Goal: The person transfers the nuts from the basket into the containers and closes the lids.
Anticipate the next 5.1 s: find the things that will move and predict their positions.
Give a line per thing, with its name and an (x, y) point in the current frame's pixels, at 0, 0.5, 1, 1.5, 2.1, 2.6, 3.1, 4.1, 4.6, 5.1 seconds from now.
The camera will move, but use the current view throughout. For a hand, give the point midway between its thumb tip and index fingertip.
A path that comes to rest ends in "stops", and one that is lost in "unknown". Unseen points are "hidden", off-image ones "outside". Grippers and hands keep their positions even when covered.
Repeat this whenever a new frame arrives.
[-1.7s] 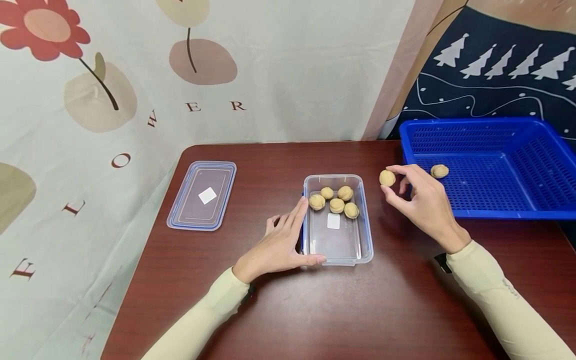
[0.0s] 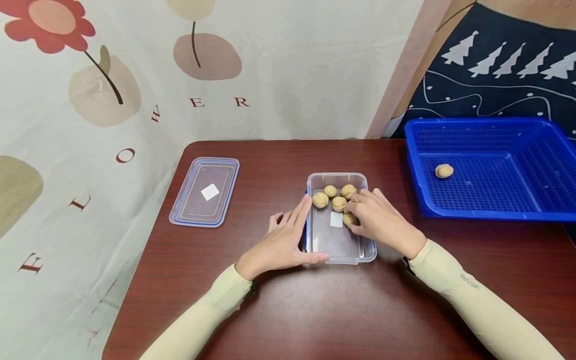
right hand: (344, 223) (339, 218) (348, 201) (369, 179) (403, 153) (421, 143) (430, 143) (433, 162) (434, 172) (436, 182)

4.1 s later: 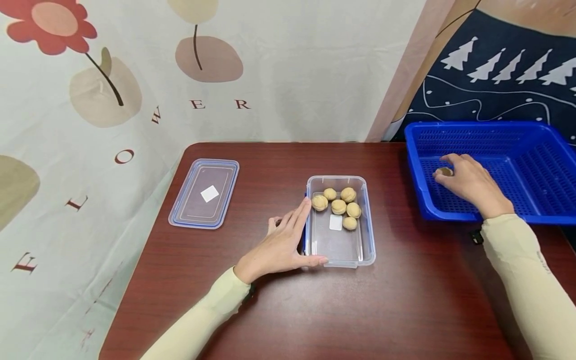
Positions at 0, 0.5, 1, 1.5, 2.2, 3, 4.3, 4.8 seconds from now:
walnut: (443, 174) (441, 174) (443, 184) (441, 182) (440, 173) (426, 160) (346, 206) (335, 221)
right hand: (433, 166) (434, 176) (436, 185) (432, 180) (431, 170) (416, 159) (338, 208) (326, 224)

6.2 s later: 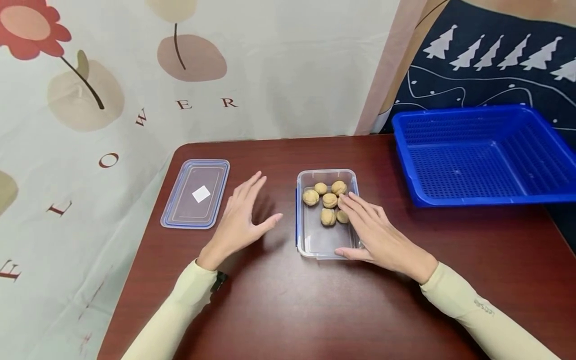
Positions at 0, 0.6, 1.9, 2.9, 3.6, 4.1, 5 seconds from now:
clear plastic lid with blue seal: (196, 193) (196, 193) (202, 195) (232, 204) (249, 198) (262, 198) (297, 202)
left hand: (265, 196) (218, 187) (169, 197) (194, 202) (210, 196) (222, 194) (257, 197)

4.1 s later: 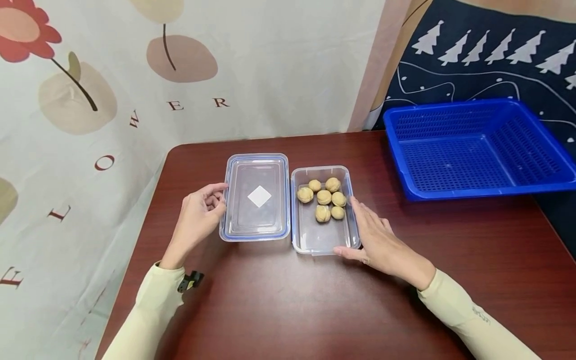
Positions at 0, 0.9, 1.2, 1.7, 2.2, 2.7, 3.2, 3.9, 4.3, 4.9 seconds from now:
clear plastic lid with blue seal: (256, 197) (292, 200) (305, 200) (316, 200) (325, 178) (330, 185) (325, 198) (324, 208) stops
left hand: (217, 194) (251, 196) (262, 196) (274, 197) (278, 190) (277, 184) (290, 200) (291, 211) stops
right hand: (335, 222) (339, 216) (345, 205) (338, 193) (355, 177) (358, 184) (351, 198) (343, 211) (347, 210) (338, 215)

